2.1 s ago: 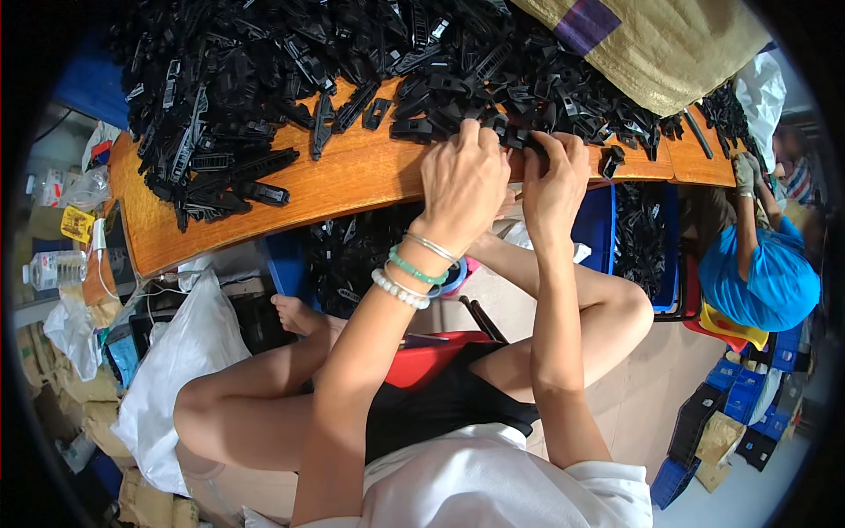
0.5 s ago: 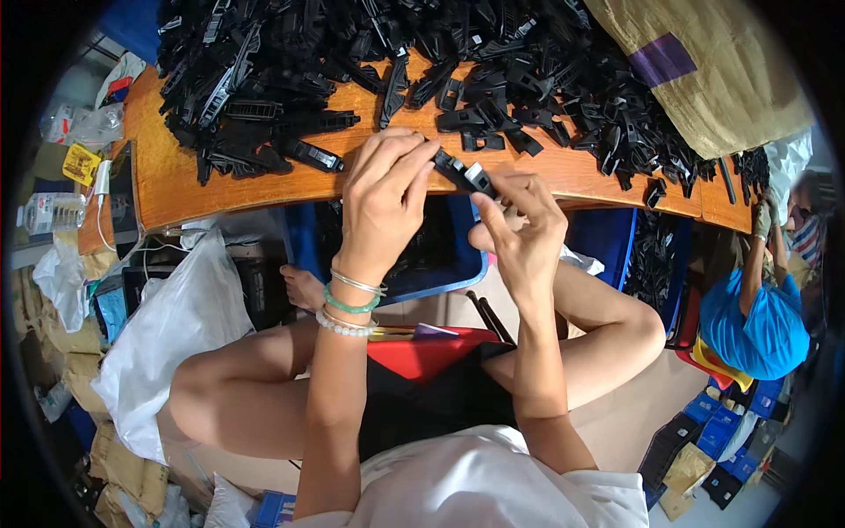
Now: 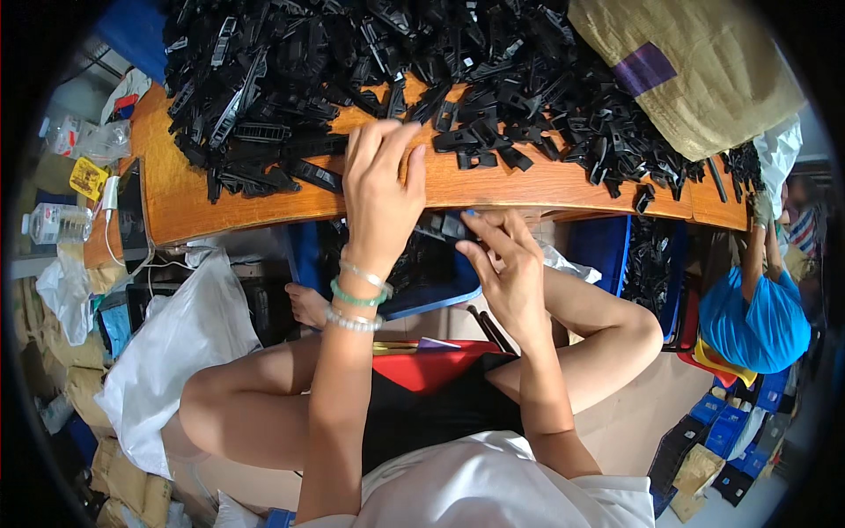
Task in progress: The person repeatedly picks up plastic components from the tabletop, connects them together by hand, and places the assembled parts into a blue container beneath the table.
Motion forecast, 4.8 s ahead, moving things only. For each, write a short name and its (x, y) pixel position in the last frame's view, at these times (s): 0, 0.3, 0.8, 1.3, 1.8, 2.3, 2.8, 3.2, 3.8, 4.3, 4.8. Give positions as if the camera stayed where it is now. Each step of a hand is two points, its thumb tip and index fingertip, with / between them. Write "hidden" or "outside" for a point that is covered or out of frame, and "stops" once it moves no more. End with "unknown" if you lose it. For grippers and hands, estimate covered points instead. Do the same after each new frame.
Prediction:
long black plastic lever: (429, 103) (438, 99) (426, 161) (449, 173) hidden hidden hidden hidden hidden hidden hidden
small black plastic cap: (477, 160) (472, 159) (506, 165) (470, 182) hidden hidden hidden hidden hidden hidden hidden
long black plastic lever: (393, 102) (393, 102) (393, 102) (393, 102) (394, 100) (430, 179) (440, 179) (431, 187) hidden hidden hidden
small black plastic cap: (515, 157) (515, 157) (515, 157) (515, 157) (515, 157) (494, 162) (475, 179) (453, 186) hidden hidden hidden
long black plastic lever: (317, 176) (317, 176) (317, 176) (317, 176) (317, 176) (317, 176) (317, 176) (317, 176) (364, 175) (418, 179) (414, 200)
small black plastic cap: hidden hidden hidden hidden hidden hidden hidden hidden (506, 125) (448, 181) (436, 198)
left hand: (417, 147)/(418, 127) (424, 113)/(417, 103) (437, 187)/(436, 159) (425, 183)/(441, 153) (393, 142)/(397, 114) (408, 195)/(409, 179) (426, 186)/(426, 165) (448, 207)/(438, 167) (372, 190)/(369, 164) (401, 186)/(399, 167) (390, 182)/(397, 164)
right hand: (467, 241)/(471, 214) (472, 172)/(479, 160) (516, 161)/(501, 148) (472, 199)/(482, 175) (508, 209)/(508, 184) (507, 171)/(505, 146) (481, 198)/(487, 174) (463, 204)/(466, 178) (490, 143)/(498, 118) (455, 195)/(463, 172) (448, 224)/(451, 198)

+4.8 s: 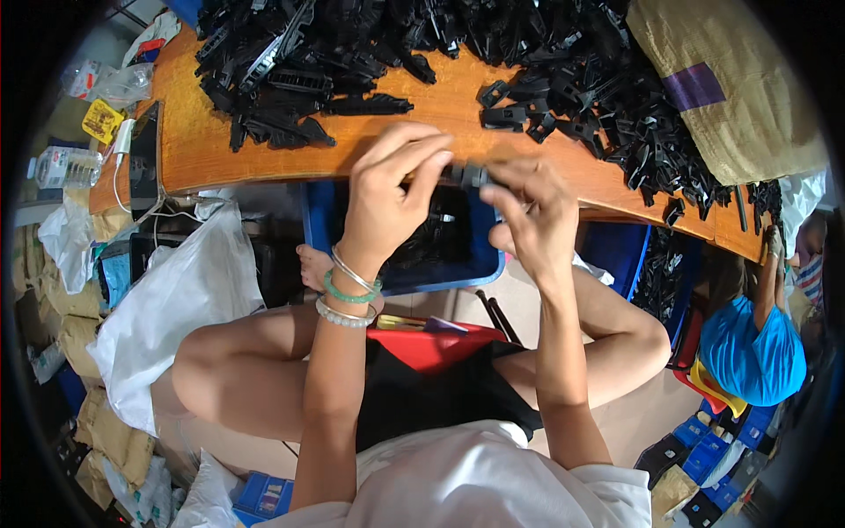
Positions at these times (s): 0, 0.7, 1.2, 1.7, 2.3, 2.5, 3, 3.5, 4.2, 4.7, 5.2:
long black plastic lever: (372, 104) (409, 133) (469, 143) (470, 139) (513, 198) (524, 217) (498, 174) (482, 161) hidden hidden hidden
small black plastic cap: (541, 128) (549, 138) (502, 148) (488, 143) (524, 193) (529, 211) (503, 172) (496, 161) hidden hidden hidden
long black plastic lever: (416, 66) (416, 66) (416, 66) (416, 66) (416, 66) (416, 66) (416, 66) (416, 66) (423, 77) (460, 162) (468, 156)
small black plastic cap: hidden hidden hidden hidden hidden hidden (504, 119) (504, 119) (500, 115) (541, 141) (522, 139)
left hand: (431, 152)/(442, 134) (401, 145)/(382, 131) (452, 150)/(457, 120) (437, 145)/(462, 122) (484, 194)/(502, 177) (501, 215)/(516, 195) (475, 179)/(481, 158) (468, 172)/(471, 149) (446, 123)/(437, 110) (434, 164)/(437, 144) (442, 160)/(446, 141)
right hand: (484, 204)/(491, 179) (551, 148)/(551, 131) (506, 169)/(512, 146) (497, 162)/(500, 138) (508, 192)/(512, 172) (536, 214)/(519, 190) (516, 191)/(526, 163) (506, 183)/(510, 161) (501, 134)/(503, 97) (525, 141)/(539, 123) (520, 164)/(531, 142)

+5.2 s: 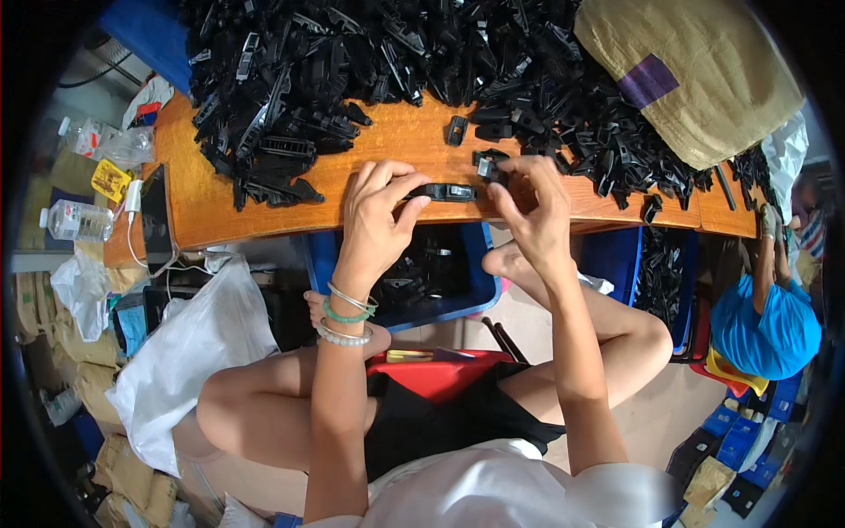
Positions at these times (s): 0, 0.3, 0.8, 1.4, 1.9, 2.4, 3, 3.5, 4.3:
small black plastic cap: (487, 169) (464, 195) hidden hidden hidden hidden hidden hidden hidden
long black plastic lever: (305, 191) (305, 191) (305, 191) (381, 188) (432, 187) (433, 188) hidden hidden hidden
small black plastic cap: hidden (493, 156) (493, 156) (501, 143) (486, 154) (452, 187) hidden hidden hidden
long black plastic lever: hidden hidden hidden (272, 196) (272, 196) (272, 196) (286, 196) (372, 180) (413, 237)
small black plastic cap: (456, 129) (456, 129) (456, 129) (456, 129) (456, 129) (456, 129) (463, 127) (481, 129) (432, 234)
left hand: (422, 199)/(423, 181) (428, 202)/(432, 182) (307, 204)/(297, 181) (385, 203)/(397, 183) (425, 204)/(417, 187) (418, 194)/(418, 177) (284, 214)/(283, 189) (381, 184)/(352, 158) (419, 196)/(413, 167)
right hand: (493, 191)/(499, 169) (477, 210)/(476, 186) (472, 219)/(472, 193) (506, 156)/(509, 135) (493, 170)/(493, 146) (468, 198)/(461, 176) (463, 141)/(479, 127) (492, 129)/(482, 121) (452, 226)/(442, 209)

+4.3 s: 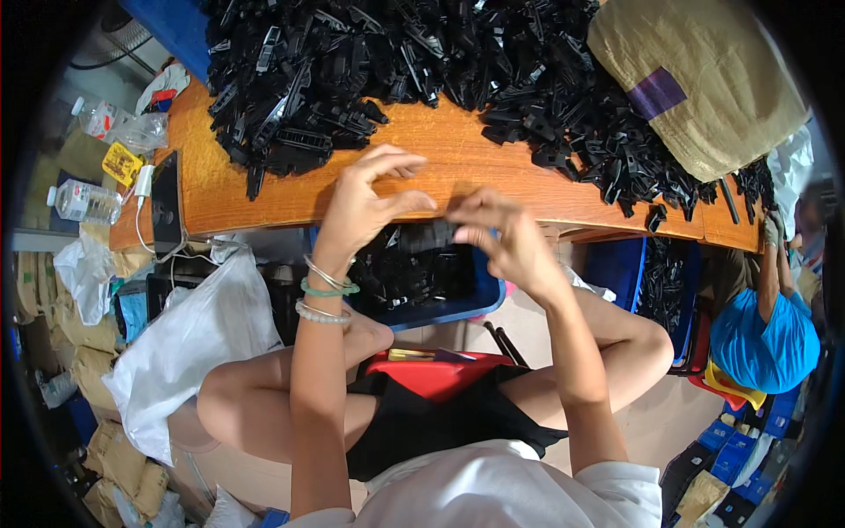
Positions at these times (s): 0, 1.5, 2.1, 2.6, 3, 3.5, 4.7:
long black plastic lever: hidden hidden hidden hidden hidden (463, 133) (456, 198)
small black plastic cap: hidden hidden hidden hidden hidden (498, 169) (485, 192)
left hand: (430, 196)/(426, 168) (429, 186)/(422, 171) (477, 157)/(471, 140) (497, 93)/(516, 70) (476, 118)/(489, 96) (456, 151)/(445, 139) (434, 205)/(433, 186)
right hand: (462, 228)/(452, 210) (490, 187)/(490, 167) (485, 217)/(475, 193) (521, 153)/(530, 121) (514, 168)/(528, 141) (488, 189)/(497, 168) (491, 209)/(490, 186)

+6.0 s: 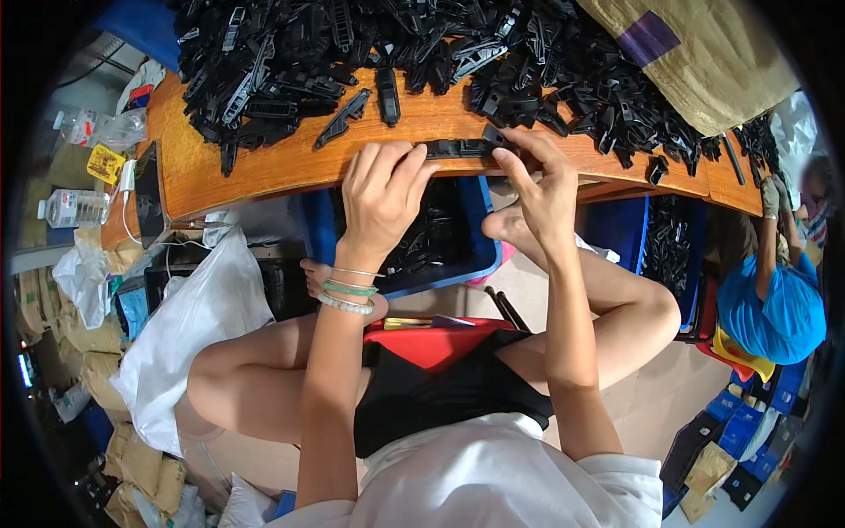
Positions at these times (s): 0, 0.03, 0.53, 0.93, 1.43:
small black plastic cap: (495, 136) (490, 137) (458, 156) hidden hidden
long black plastic lever: (387, 95) (387, 95) (387, 95) (393, 89) (430, 143)
small black plastic cap: hidden hidden hidden (535, 112) (472, 122)
left hand: (427, 163)/(425, 144) (430, 161)/(425, 142) (437, 163)/(434, 142) (406, 111)/(386, 100) (412, 153)/(412, 131)
right hand: (501, 152)/(508, 133) (500, 153)/(506, 134) (472, 170)/(469, 148) (531, 117)/(526, 94) (482, 134)/(475, 117)

